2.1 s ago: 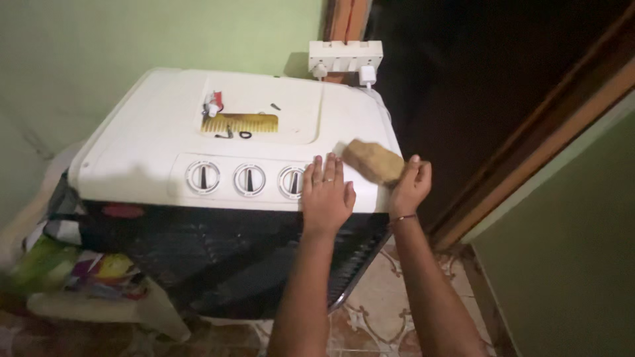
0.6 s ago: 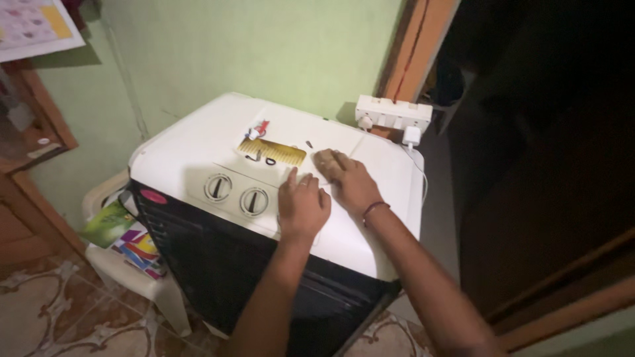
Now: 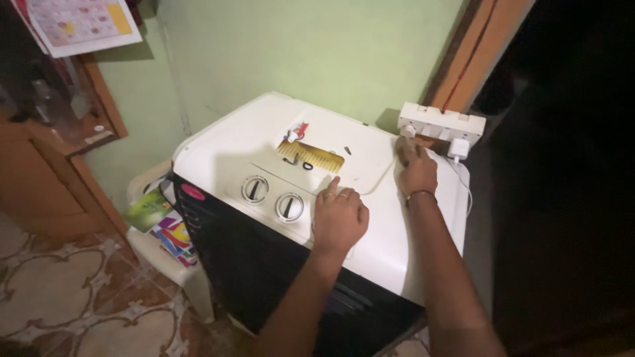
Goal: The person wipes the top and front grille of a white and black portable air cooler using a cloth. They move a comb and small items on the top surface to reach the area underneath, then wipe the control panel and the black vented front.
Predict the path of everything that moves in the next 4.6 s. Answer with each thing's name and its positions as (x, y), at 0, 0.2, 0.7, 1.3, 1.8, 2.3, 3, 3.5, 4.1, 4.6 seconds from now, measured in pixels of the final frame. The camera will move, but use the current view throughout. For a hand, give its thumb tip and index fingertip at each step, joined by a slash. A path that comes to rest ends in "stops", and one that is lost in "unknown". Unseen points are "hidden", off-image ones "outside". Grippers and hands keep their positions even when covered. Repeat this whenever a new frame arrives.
tan folded cloth: (406, 150) (425, 154) (432, 180) (436, 251) (317, 328) (395, 325) outside (334, 311) (319, 261) (219, 248)
left hand: (358, 203)/(354, 198) (358, 203)/(355, 196) (359, 204)/(354, 202) (366, 223)/(357, 199) (292, 288)/(321, 268) (270, 341)/(294, 306) outside/(301, 320) (254, 349)/(260, 308) (179, 285)/(185, 246) (191, 272)/(199, 237)
right hand: (409, 166)/(404, 147) (425, 166)/(433, 150) (436, 192)/(430, 183) (443, 289)/(427, 262) outside/(313, 320) (385, 353)/(393, 317) outside (324, 334)/(332, 310) (301, 262)/(321, 248) (224, 277)/(218, 246)

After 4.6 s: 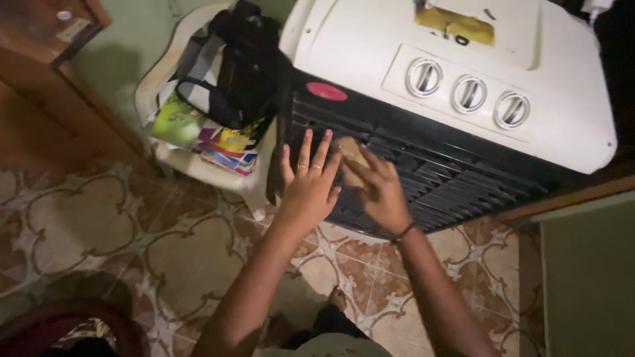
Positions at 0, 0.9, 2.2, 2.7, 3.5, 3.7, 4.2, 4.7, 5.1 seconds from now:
tan folded cloth: (350, 161) (353, 133) (347, 211) (352, 229) (448, 276) (459, 279) (420, 251) (377, 226) (402, 199)
left hand: (338, 190)/(340, 153) (316, 196)/(311, 155) (329, 212)/(325, 171) (250, 190)/(279, 162) (406, 239)/(434, 207) (420, 238)/(446, 208) (348, 200)/(375, 170) (326, 177)/(308, 124) (347, 162)/(328, 107)
right hand: (361, 189)/(352, 159) (359, 157)/(341, 134) (352, 230)/(344, 206) (358, 249)/(360, 207) (460, 301)/(452, 248) (468, 300)/(464, 248) (433, 275)/(426, 219) (386, 249)/(385, 195) (416, 224)/(416, 171)

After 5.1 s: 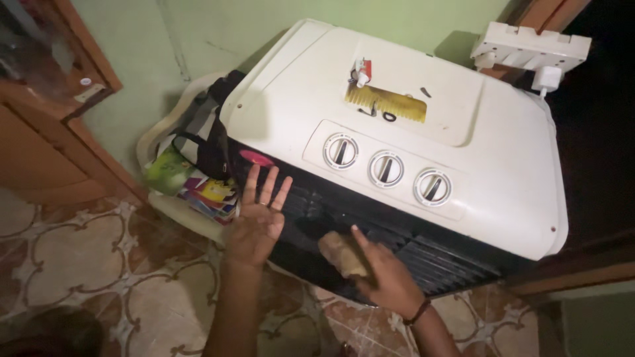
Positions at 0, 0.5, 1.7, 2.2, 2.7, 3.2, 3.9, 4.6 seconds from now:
tan folded cloth: (343, 255) (517, 164) (557, 178) (548, 178) (555, 176) (549, 179) stops
left hand: (263, 217)/(257, 164) (277, 198)/(261, 145) (313, 104)/(313, 77) (321, 81)/(291, 38) (300, 76)/(246, 42) (299, 81)/(252, 43) (299, 84)/(258, 40) (298, 89)/(266, 37)
right hand: (359, 283)/(358, 226) (504, 185)/(559, 172) (549, 209)/(579, 181) (542, 206)/(555, 191) (549, 205)/(560, 188) (538, 211)/(559, 194) (539, 209)/(555, 191) (542, 211)/(560, 195)

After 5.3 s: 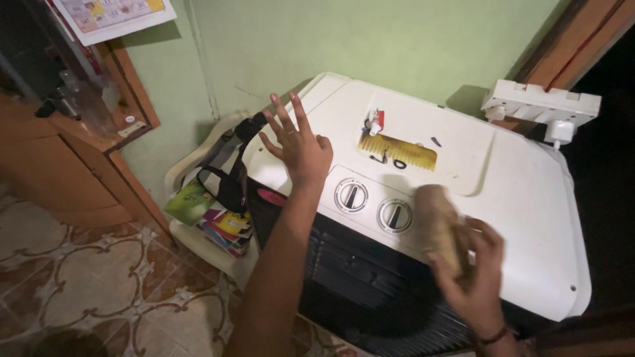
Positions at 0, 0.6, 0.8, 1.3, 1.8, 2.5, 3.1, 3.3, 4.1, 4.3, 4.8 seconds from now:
tan folded cloth: (440, 228) (321, 171) (346, 100) (315, 119) (357, 82) (330, 117) (309, 173) (327, 130) (315, 198) (366, 230) (534, 278)
left hand: (317, 137)/(290, 93) (315, 130)/(290, 94) (317, 138)/(291, 98) (315, 134)/(278, 104) (316, 137)/(281, 104) (308, 128)/(279, 108) (267, 159)/(242, 135) (263, 166)/(256, 149) (275, 206)/(270, 195) (319, 225)/(304, 206) (514, 283)/(501, 254)
right hand: (433, 258)/(460, 226) (359, 196)/(339, 182) (361, 134)/(343, 100) (322, 143)/(306, 120) (355, 84)/(352, 77) (331, 133)/(329, 122) (325, 175)/(311, 160) (324, 140)/(319, 118) (333, 229)/(316, 208) (388, 262)/(365, 244) (566, 323)/(540, 291)

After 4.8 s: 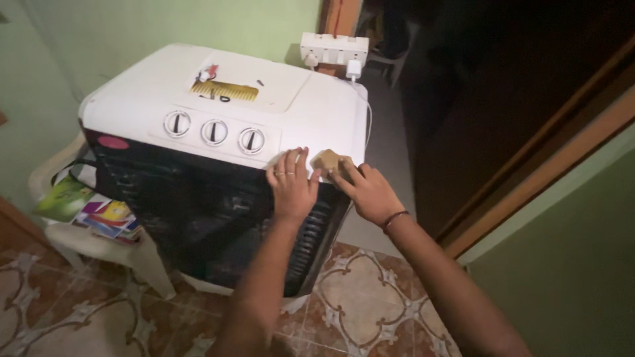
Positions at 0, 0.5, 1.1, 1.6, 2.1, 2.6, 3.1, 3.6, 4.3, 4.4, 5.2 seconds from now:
tan folded cloth: (329, 163) (305, 130) (297, 80) (318, 75) (355, 110) (333, 119) (346, 82) (345, 84) (356, 115) (360, 119) (289, 224)
left hand: (319, 170)/(305, 150) (288, 136)/(271, 115) (281, 101)/(267, 73) (278, 105)/(267, 78) (284, 108)/(271, 81) (282, 107)/(266, 75) (272, 103)/(257, 72) (251, 94)/(245, 70) (238, 143)/(229, 113) (239, 177)/(229, 141) (205, 226)/(199, 179)
right hand: (356, 190)/(333, 170) (314, 155)/(301, 127) (295, 97)/(292, 82) (317, 82)/(317, 79) (353, 114)/(356, 117) (330, 126)/(338, 116) (345, 90)/(346, 89) (348, 95)/(346, 91) (350, 128)/(353, 127) (352, 135)/(359, 128) (303, 252)/(291, 224)

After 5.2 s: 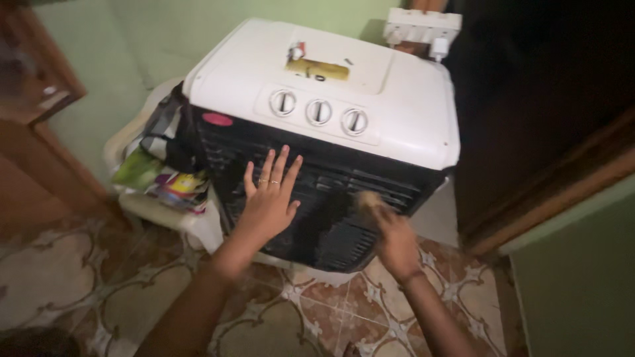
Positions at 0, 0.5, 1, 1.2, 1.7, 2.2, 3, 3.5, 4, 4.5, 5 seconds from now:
tan folded cloth: (370, 205) (399, 195) (345, 189) (341, 188) (318, 186) (313, 177) (262, 168) (242, 154) (219, 154) (300, 177) (363, 203)
left hand: (297, 204)/(298, 159) (306, 217)/(298, 172) (301, 211)/(292, 167) (310, 215)/(300, 171) (270, 236)/(259, 194) (263, 221)/(249, 183) (252, 207)/(242, 167) (220, 209)/(214, 168) (198, 215)/(188, 174) (236, 226)/(236, 186) (243, 234)/(244, 193)
right hand: (384, 233)/(373, 206) (387, 209)/(405, 180) (348, 206)/(348, 182) (345, 210)/(343, 179) (321, 204)/(322, 176) (309, 192)/(315, 161) (260, 182)/(267, 151) (236, 171)/(242, 141) (225, 176)/(218, 151) (306, 197)/(302, 172) (360, 218)/(370, 198)

